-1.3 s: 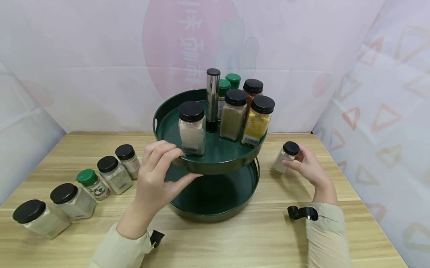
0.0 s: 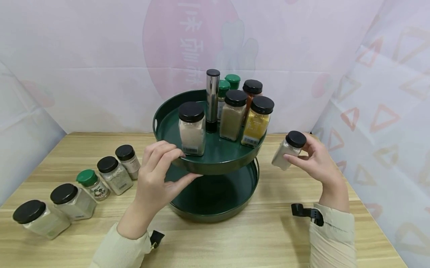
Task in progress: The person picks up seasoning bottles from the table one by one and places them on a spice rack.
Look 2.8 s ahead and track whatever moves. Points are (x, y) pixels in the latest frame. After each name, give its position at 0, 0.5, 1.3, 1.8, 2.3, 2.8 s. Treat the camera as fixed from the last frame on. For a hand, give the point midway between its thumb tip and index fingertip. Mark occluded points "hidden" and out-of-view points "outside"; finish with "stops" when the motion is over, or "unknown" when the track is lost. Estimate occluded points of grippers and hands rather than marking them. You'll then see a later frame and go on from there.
black-lidded jar of white powder: (289, 150) (290, 150) (288, 146) (284, 138) (260, 127) (237, 127)
right hand: (280, 148) (280, 149) (277, 142) (272, 133) (248, 124) (229, 124)

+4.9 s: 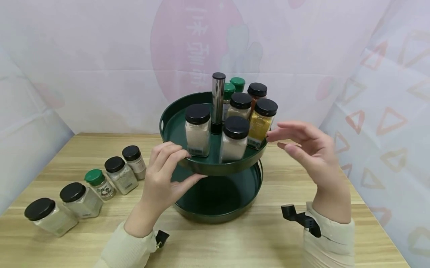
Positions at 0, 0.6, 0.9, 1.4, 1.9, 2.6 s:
right hand: (275, 135) (276, 144) (269, 150) (261, 159) (255, 167) (252, 169)

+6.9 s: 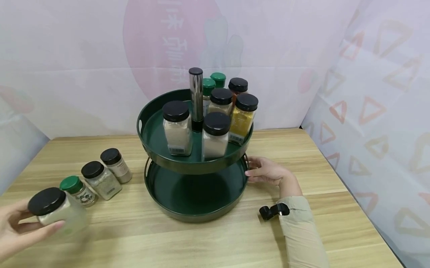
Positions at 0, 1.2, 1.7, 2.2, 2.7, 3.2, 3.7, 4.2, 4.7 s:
black-lidded square jar of cream powder: (60, 211) (148, 182) (161, 179) stops
left hand: (60, 209) (142, 187) (156, 181) (160, 185) (160, 185) (161, 181) (139, 174) (81, 174) (40, 190)

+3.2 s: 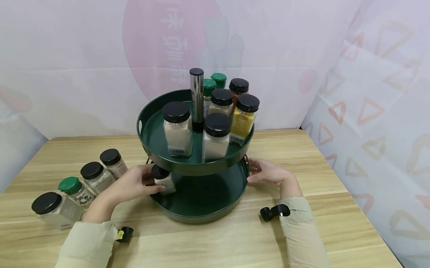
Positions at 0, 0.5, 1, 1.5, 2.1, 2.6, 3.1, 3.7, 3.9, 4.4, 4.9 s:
left hand: (160, 182) (139, 174) (81, 175) (39, 191) (53, 205) (54, 205) (54, 206) (54, 208) (53, 210) (54, 208) (61, 205)

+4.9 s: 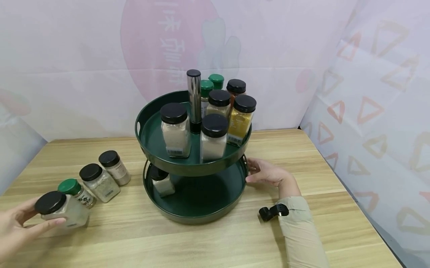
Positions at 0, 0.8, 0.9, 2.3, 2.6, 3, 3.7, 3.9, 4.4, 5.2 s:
black-lidded square jar of beige powder: (63, 209) (86, 195) (91, 194) (162, 189) (167, 190) stops
left hand: (61, 207) (82, 195) (86, 194) (158, 188) (164, 189) (164, 188) (164, 186) (163, 187) (162, 186) (136, 186)

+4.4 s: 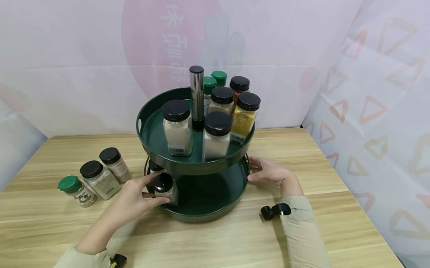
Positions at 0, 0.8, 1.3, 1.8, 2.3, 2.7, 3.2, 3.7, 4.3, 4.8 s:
small green-capped seasoning shaker: (78, 191) (78, 191) (78, 191) (78, 191) (78, 191) (78, 191) (79, 191) (79, 192) (80, 194) (87, 199)
left hand: (163, 185) (137, 184) (80, 170) (56, 174) (62, 180) (68, 183) (75, 182) (75, 183) (73, 185) (80, 192)

